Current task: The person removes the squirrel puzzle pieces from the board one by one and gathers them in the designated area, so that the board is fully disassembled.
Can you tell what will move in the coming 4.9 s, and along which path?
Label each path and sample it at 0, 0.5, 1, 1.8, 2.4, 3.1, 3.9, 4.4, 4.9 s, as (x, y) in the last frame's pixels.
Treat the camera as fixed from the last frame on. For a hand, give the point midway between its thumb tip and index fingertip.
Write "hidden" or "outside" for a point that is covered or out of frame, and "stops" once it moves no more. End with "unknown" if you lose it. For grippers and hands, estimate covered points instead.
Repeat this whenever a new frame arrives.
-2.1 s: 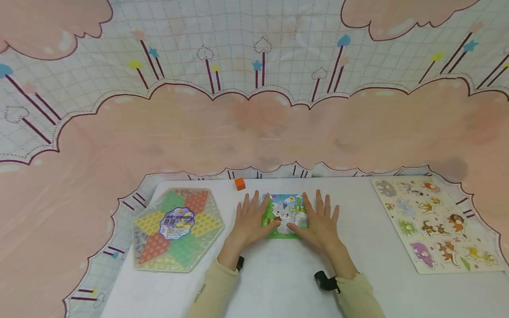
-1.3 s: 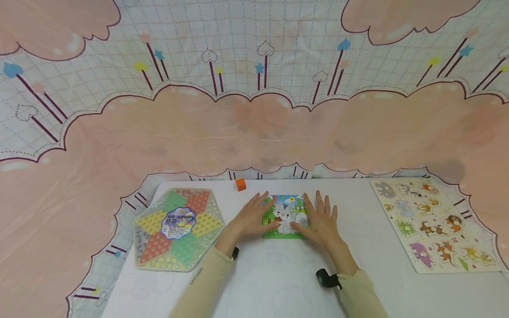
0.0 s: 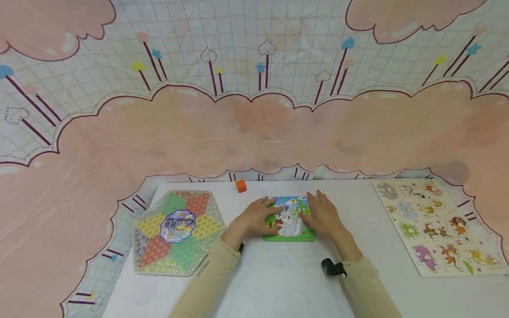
puzzle corner piece with yellow sun and small trees: (301, 205) (301, 205) (302, 203) (300, 202) (299, 200) (305, 197) (329, 187) (343, 186) (344, 187)
right hand: (299, 203) (297, 203) (296, 205) (296, 204) (296, 201) (304, 195) (327, 185) (342, 185) (343, 187)

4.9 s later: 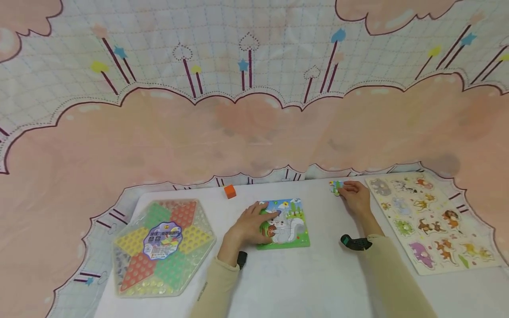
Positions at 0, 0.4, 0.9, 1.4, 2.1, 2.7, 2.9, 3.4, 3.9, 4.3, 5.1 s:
right hand: (336, 186) (336, 187) (335, 186) (336, 185) (341, 184) (343, 185) (343, 184) (342, 185) (343, 185) (342, 184) (307, 195)

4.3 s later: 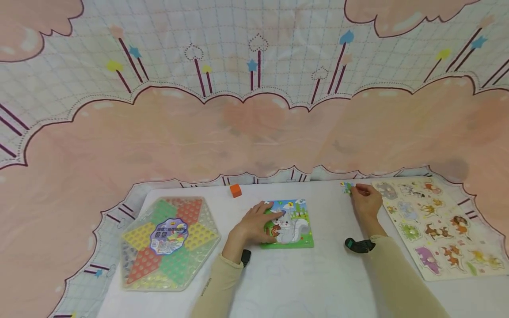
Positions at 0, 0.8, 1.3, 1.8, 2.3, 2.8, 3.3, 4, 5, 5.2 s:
puzzle piece with blue sky and squirrel ear: (285, 207) (285, 207) (285, 207) (285, 207) (286, 206) (286, 206) (287, 205) (288, 202) (318, 187) (324, 187)
right hand: (348, 186) (312, 196) (286, 207) (281, 210) (281, 208) (279, 209) (280, 207) (285, 200) (320, 186) (326, 185)

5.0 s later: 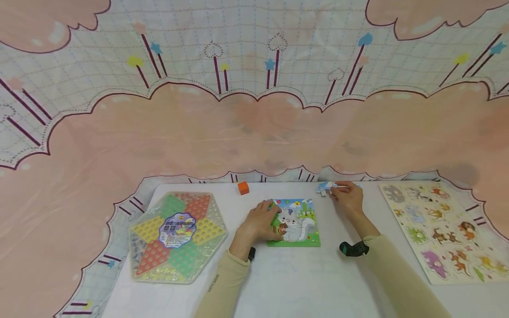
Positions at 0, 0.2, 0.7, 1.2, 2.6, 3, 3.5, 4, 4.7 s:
puzzle piece with blue sky and squirrel ear: (326, 187) (331, 187) (337, 187) (337, 187) (333, 189) (334, 188) (340, 190) stops
left hand: (277, 225) (277, 225) (276, 225) (277, 225) (276, 225) (277, 225) (275, 220) (269, 217) (268, 218)
right hand: (328, 186) (334, 186) (341, 187) (341, 186) (326, 188) (327, 188) (307, 191) (284, 202) (273, 211)

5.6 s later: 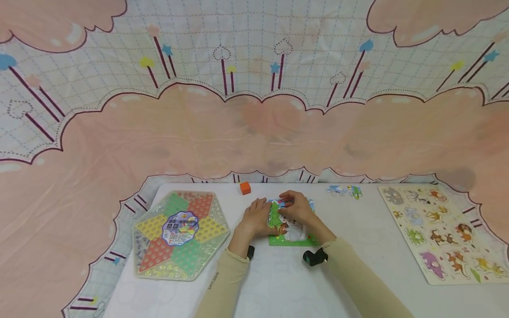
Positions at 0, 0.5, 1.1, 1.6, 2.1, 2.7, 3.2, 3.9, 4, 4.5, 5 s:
puzzle corner piece with green treetop: (278, 207) (278, 206) (279, 207) (289, 196) (316, 187) (320, 190) stops
right hand: (273, 203) (273, 205) (275, 205) (286, 194) (313, 182) (318, 185) (315, 186) (311, 192) stops

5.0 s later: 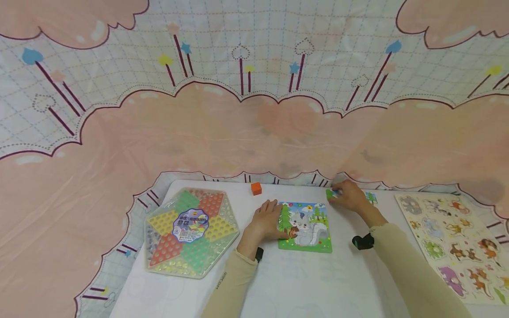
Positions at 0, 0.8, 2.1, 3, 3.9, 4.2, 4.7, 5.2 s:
left hand: (281, 220) (281, 219) (282, 219) (293, 221) (295, 240) (295, 240) (297, 244) (299, 246)
right hand: (325, 195) (316, 224) (316, 225) (316, 221) stops

